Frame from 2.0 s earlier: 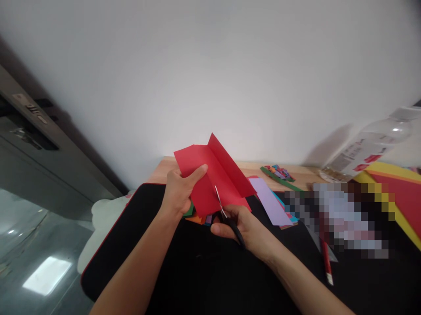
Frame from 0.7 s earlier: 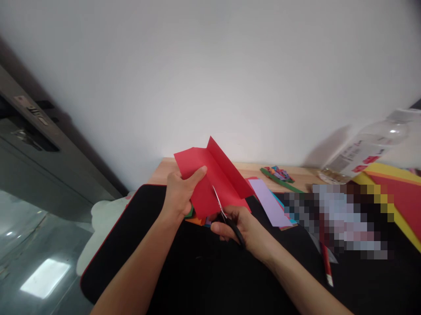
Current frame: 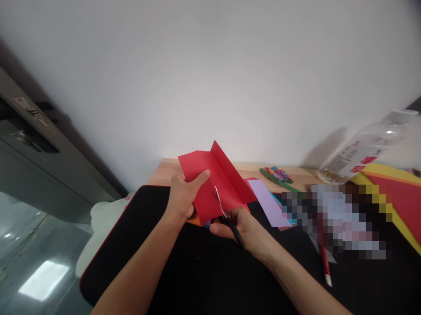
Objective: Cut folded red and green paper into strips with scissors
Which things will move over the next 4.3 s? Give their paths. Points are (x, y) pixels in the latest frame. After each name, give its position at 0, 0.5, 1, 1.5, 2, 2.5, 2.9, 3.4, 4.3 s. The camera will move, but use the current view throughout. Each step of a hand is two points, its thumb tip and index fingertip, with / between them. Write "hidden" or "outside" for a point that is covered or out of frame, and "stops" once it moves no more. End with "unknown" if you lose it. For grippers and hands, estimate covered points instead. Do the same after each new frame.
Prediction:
right hand: (210, 232)/(207, 218) (211, 229)/(203, 215) (208, 224)/(209, 220) (207, 227)/(211, 224) (208, 223)/(209, 203) (208, 227)/(214, 208) (207, 223)/(217, 213) (208, 222)/(217, 212) (208, 229)/(215, 212)

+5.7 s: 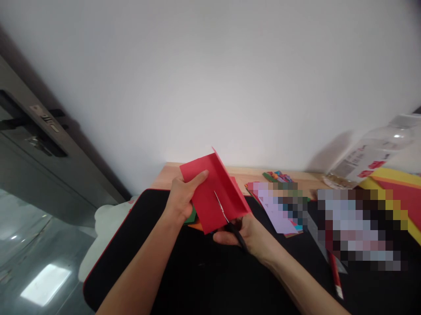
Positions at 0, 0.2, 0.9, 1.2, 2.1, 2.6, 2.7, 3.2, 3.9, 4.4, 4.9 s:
black-handled scissors: (227, 220) (225, 219) (224, 212) (224, 212) (225, 213) (224, 213) (224, 213) (224, 213) (224, 212) (224, 216) (259, 192)
folded red paper: (214, 191) (215, 192) (216, 193) (216, 193) (215, 193) (215, 194) (215, 194) (215, 193) (216, 193) (207, 188) (226, 172)
left hand: (209, 171)/(207, 172) (210, 172)/(207, 175) (210, 172)/(207, 176) (208, 172)/(206, 175) (208, 171)/(205, 175) (208, 171)/(206, 174) (208, 171)/(206, 175) (208, 171)/(206, 175) (208, 171)/(205, 175) (194, 164)/(192, 168) (218, 174)/(220, 168)
right hand: (211, 241)/(218, 229) (213, 245)/(219, 229) (221, 224)/(216, 217) (223, 222)/(215, 215) (220, 223)/(221, 226) (218, 225)/(224, 234) (218, 224)/(225, 236) (218, 226)/(225, 236) (217, 226)/(226, 235) (215, 236)/(220, 226) (237, 196)/(247, 193)

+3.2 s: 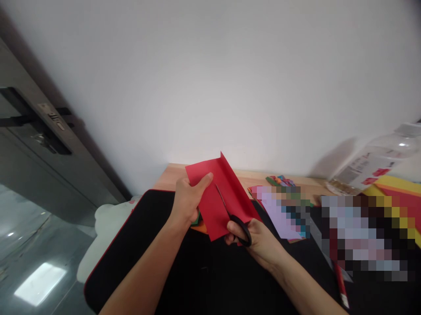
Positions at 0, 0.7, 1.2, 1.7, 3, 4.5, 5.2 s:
black-handled scissors: (230, 216) (229, 215) (229, 219) (265, 196) (269, 197) (231, 220) (230, 220)
folded red paper: (221, 196) (221, 196) (212, 190) (232, 175) (227, 189) (212, 182) (212, 181)
left hand: (214, 173)/(211, 177) (214, 173)/(211, 177) (200, 166)/(197, 170) (224, 177)/(226, 171) (232, 196)/(230, 183) (220, 184)/(213, 175) (219, 184)/(212, 175)
right hand: (224, 228)/(230, 239) (223, 228)/(231, 238) (221, 239)/(225, 229) (243, 200)/(252, 196) (248, 195)/(255, 190) (220, 240)/(214, 226) (218, 235)/(213, 227)

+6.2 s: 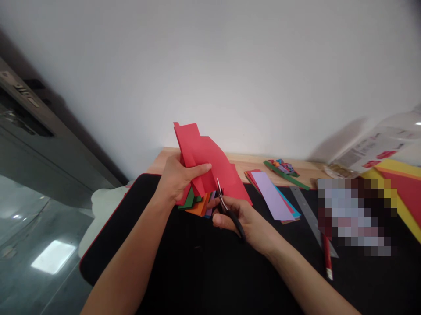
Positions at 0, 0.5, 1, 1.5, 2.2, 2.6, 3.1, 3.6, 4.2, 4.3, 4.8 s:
left hand: (213, 167)/(206, 158) (212, 167)/(205, 157) (213, 167)/(205, 157) (213, 167)/(205, 156) (213, 166)/(205, 157) (213, 165)/(205, 157) (213, 164)/(205, 157) (218, 169)/(214, 160) stops
right hand: (210, 222)/(208, 212) (210, 220)/(208, 213) (210, 219)/(209, 216) (209, 218)/(212, 218) (210, 216)/(211, 216) (211, 214)/(212, 217) (210, 215)/(211, 217) (211, 219)/(210, 211) (210, 215)/(210, 211) (210, 214)/(210, 212) (211, 210)/(209, 212)

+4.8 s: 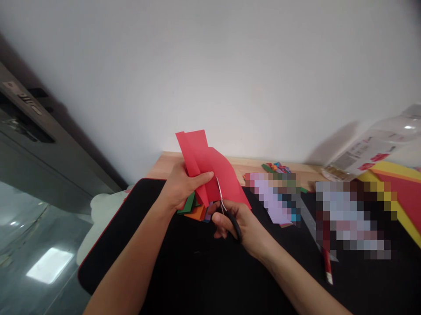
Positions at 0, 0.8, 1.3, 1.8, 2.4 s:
right hand: (209, 215)/(208, 217) (208, 219)/(213, 220) (212, 209)/(219, 226) (213, 208)/(222, 226) (213, 208)/(223, 226)

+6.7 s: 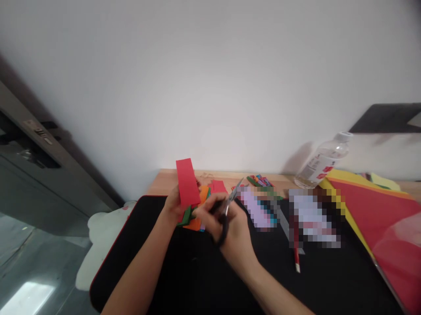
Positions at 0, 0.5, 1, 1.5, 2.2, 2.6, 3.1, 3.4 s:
black-handled scissors: (228, 206) (223, 200) (240, 196) (220, 207) (212, 211) stops
folded red paper: (187, 182) (202, 198) (212, 185) (187, 177) (198, 177) (195, 179) stops
left hand: (192, 179)/(197, 174) (208, 189)/(212, 186) (209, 185)/(215, 186) (195, 180)/(190, 172) (206, 185)/(204, 179) stops
right hand: (201, 226)/(196, 215) (213, 206)/(216, 205) (226, 192)/(234, 195) (208, 210)/(210, 201) (203, 227)/(204, 221) stops

